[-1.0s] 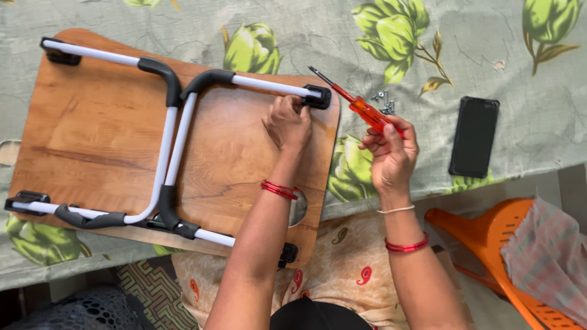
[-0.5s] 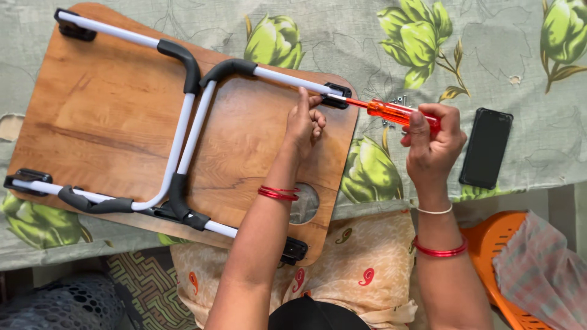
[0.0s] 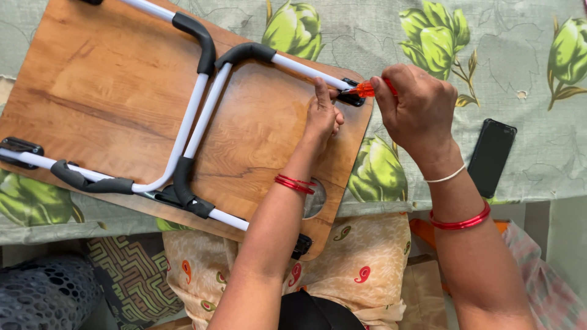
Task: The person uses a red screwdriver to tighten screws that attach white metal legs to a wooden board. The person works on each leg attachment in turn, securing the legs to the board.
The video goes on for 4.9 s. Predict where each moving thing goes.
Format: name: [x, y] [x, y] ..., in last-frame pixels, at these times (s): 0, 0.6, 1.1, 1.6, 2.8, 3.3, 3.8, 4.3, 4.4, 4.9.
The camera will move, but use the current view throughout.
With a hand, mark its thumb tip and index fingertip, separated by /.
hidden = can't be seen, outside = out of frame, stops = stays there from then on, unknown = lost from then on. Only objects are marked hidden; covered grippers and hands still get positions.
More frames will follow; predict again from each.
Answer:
right hand: [371, 76]/[387, 83] [365, 84]/[377, 78] [372, 74]/[390, 63] [368, 73]/[388, 56] [368, 70]/[393, 73] [372, 80]/[395, 74] [368, 74]/[390, 61] [370, 74]/[385, 66] [367, 74]/[391, 67] [369, 76]/[382, 58]

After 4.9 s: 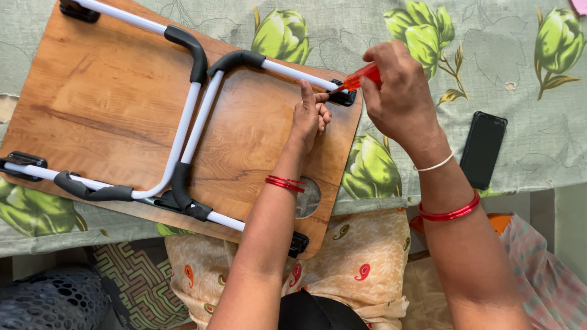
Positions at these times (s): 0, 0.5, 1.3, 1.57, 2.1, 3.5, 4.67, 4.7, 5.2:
red screwdriver: [355, 81] [355, 76] [400, 99] [421, 114] [476, 119] [290, 124] [272, 72] [270, 71] [261, 92]
wooden lap table board: [183, 129] [183, 129] [183, 129] [183, 129] [183, 129] [199, 118] [215, 51] [216, 50] [224, 77]
white U-shaped metal leg: [201, 119] [201, 119] [201, 119] [201, 119] [201, 119] [201, 119] [224, 31] [226, 31] [252, 27]
small metal screw: hidden hidden [339, 106] [353, 116] [397, 109] hidden hidden hidden hidden
left hand: [302, 82]/[329, 97] [302, 82]/[331, 97] [340, 110]/[342, 99] [353, 120]/[353, 115] [401, 108]/[395, 97] [271, 103]/[274, 116] [250, 49]/[257, 53] [247, 49]/[254, 53] [231, 72]/[240, 66]
right hand: [356, 73]/[367, 55] [353, 76]/[371, 60] [419, 82]/[425, 90] [445, 99]/[448, 107] [513, 135]/[508, 137] [317, 169]/[325, 142] [335, 133]/[343, 115] [336, 135]/[342, 116] [331, 136]/[343, 126]

